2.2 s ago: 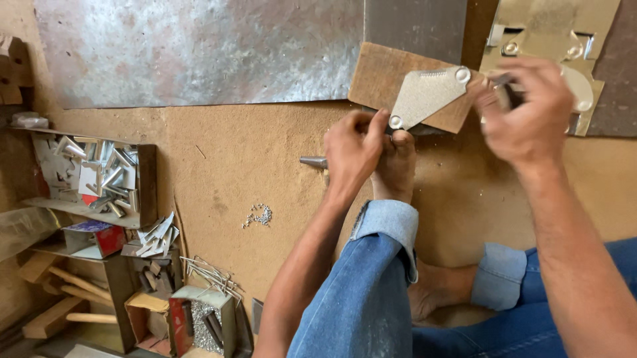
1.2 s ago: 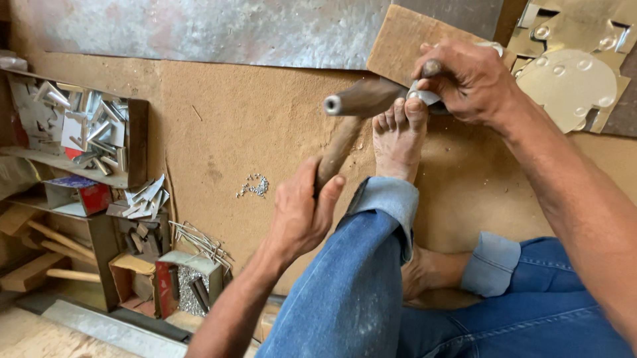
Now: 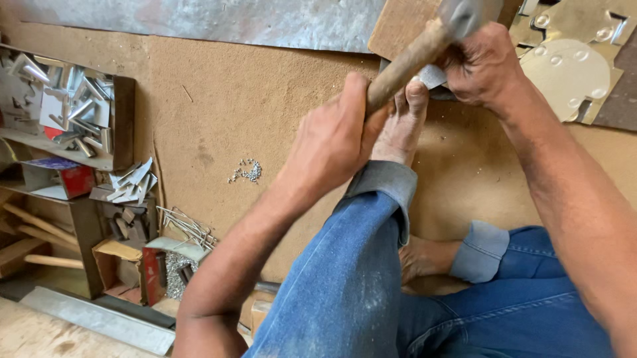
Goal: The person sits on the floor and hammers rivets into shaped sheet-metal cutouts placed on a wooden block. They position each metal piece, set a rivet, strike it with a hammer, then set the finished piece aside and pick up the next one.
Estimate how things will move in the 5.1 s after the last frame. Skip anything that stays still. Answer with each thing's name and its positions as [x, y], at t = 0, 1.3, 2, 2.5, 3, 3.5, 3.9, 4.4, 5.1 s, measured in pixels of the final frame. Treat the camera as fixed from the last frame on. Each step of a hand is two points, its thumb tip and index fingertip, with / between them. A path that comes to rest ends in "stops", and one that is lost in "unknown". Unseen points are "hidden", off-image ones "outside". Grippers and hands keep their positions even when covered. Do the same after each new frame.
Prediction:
wooden-handled hammer: [410, 60] [434, 47] [394, 68] [417, 63] [427, 60] [429, 50] [430, 33] [426, 30] [319, 153]
dark steel punch: [445, 58] hidden [451, 48] hidden hidden hidden [460, 35] [457, 30] [462, 70]
left hand: [386, 112]/[364, 98] [418, 82]/[390, 66] [385, 120]/[370, 105] [402, 101]/[379, 79] [411, 96]/[385, 83] [413, 86]/[385, 65] [414, 88]/[381, 78] [413, 79]/[379, 72] [326, 167]/[312, 163]
right hand: [433, 46]/[434, 46] [445, 28]/[439, 27] [434, 49]/[437, 35] [432, 57]/[431, 38] [438, 39]/[433, 40] [440, 33]/[429, 31] [445, 29]/[433, 21] [442, 27]/[442, 19] [444, 79]/[461, 26]

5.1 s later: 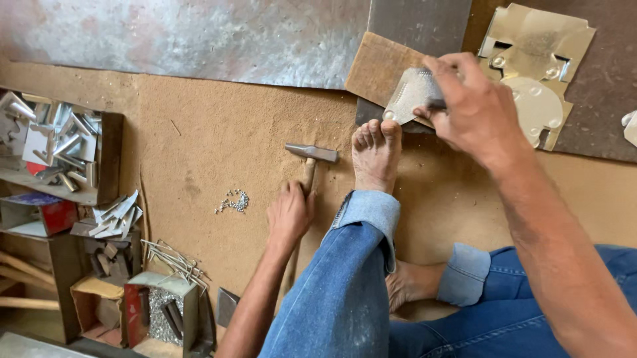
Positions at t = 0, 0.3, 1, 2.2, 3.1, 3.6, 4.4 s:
wooden-handled hammer: [307, 181] [312, 186] [309, 181] [382, 145] [264, 193] [265, 197] [273, 198]
dark steel punch: [435, 103] [459, 81] [480, 74] hidden [459, 117] [634, 165] [510, 122]
triangular metal plate: [414, 94] [422, 100] [408, 109] [408, 109] [457, 102] outside outside
round metal plate with V-notch: [530, 106] [530, 106] [530, 106] [530, 106] [530, 106] [530, 106] [500, 122]
rectangular wooden block: [403, 79] [408, 81] [400, 104] stops
left hand: [314, 194]/[299, 190] [345, 86]/[335, 64] [308, 196]/[298, 184] [358, 184]/[341, 155] [278, 224]/[277, 223] [283, 214]/[282, 214] [288, 215]/[289, 218]
right hand: [420, 111]/[431, 65] [437, 79]/[441, 68] [460, 77]/[461, 75] [426, 115]/[417, 112] [444, 115]/[445, 96] [636, 168]/outside [488, 123]/[517, 110]

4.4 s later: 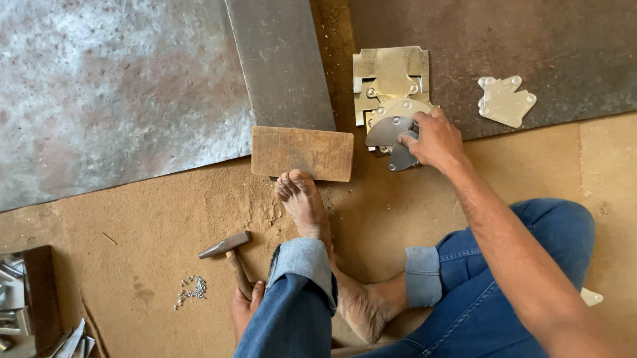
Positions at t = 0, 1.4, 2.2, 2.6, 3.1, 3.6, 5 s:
wooden-handled hammer: [239, 271] hidden [256, 279] [256, 279] [256, 279] [241, 270] [271, 161]
dark steel punch: [414, 130] hidden hidden [399, 99] [307, 127] [310, 126] [310, 139]
round metal plate with V-notch: [395, 136] [264, 133] [272, 156] stops
rectangular wooden block: [302, 153] [305, 143] [303, 130] stops
left hand: [260, 283]/[262, 286] [300, 101]/[300, 96] [281, 163]/[273, 159] [279, 159]/[269, 159] [265, 179]/[250, 173] [261, 298]/[260, 298] [279, 216]/[259, 210]
right hand: [398, 137]/[415, 120] [338, 164]/[322, 128] [349, 169]/[342, 116] [388, 79]/[386, 87] [294, 141]/[297, 134] [304, 142]/[304, 139] [314, 145]/[296, 136]

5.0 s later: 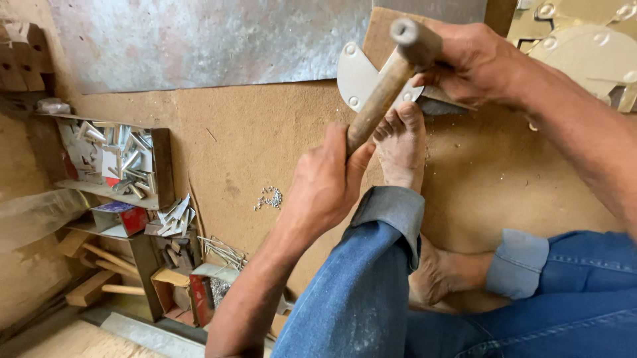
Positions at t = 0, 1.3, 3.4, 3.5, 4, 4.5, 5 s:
wooden-handled hammer: [382, 95] [380, 81] [389, 58] [373, 75] [362, 116] [360, 109] [370, 90]
dark steel punch: [426, 68] [412, 54] hidden hidden [425, 67] [416, 64] [408, 62]
left hand: [367, 154]/[347, 142] [363, 142]/[345, 126] [364, 122]/[342, 107] [364, 122]/[343, 108] [351, 169]/[337, 157] [360, 152]/[342, 136] [357, 146]/[340, 135]
right hand: [427, 77]/[409, 62] [422, 52]/[399, 47] unknown

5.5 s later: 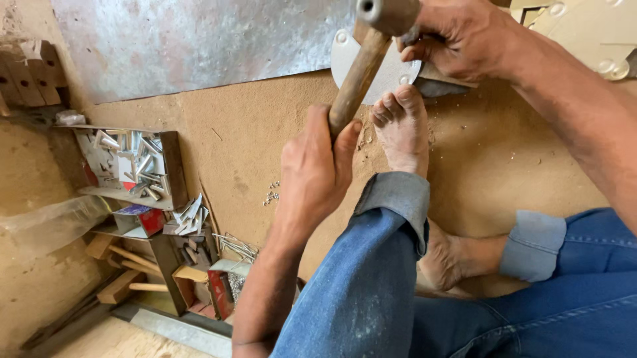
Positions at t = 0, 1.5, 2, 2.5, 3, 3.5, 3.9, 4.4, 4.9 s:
wooden-handled hammer: [365, 64] [363, 64] [363, 46] [350, 52] [348, 164] stops
dark steel punch: [406, 39] [403, 19] [408, 10] [414, 1] outside outside outside [448, 14] outside
round metal plate with V-notch: [380, 71] [380, 71] [380, 71] [380, 71] [380, 71] [357, 63] [390, 63] [381, 59] [396, 61]
left hand: [356, 130]/[337, 122] [365, 112]/[345, 103] [363, 106]/[342, 100] [348, 122]/[336, 121] [358, 128]/[341, 118] [368, 33]/[358, 14] [402, 65]/[377, 52] [404, 69]/[377, 70] [365, 179]/[352, 177]
right hand: [416, 45]/[391, 38] [390, 23]/[382, 22] unknown

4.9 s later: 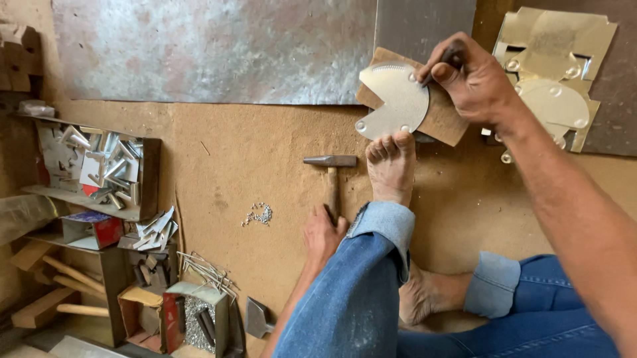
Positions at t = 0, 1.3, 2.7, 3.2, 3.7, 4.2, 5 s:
wooden-handled hammer: [332, 193] [382, 138] [389, 113] [386, 125] [382, 126] [394, 102] [398, 93]
dark steel punch: [445, 60] [436, 107] [415, 94] [422, 83] [421, 78] [420, 73] [418, 66]
left hand: [342, 212]/[329, 208] [372, 169]/[353, 156] [368, 158]/[352, 144] [373, 149]/[356, 127] [377, 141]/[359, 121] [381, 138]/[361, 126] [377, 138]/[359, 130]
right hand: [418, 78]/[421, 72] [420, 113]/[405, 101] [416, 94]/[395, 81] [407, 88]/[398, 78] [412, 79]/[400, 69] [404, 75]/[406, 72] [404, 71]/[405, 67]

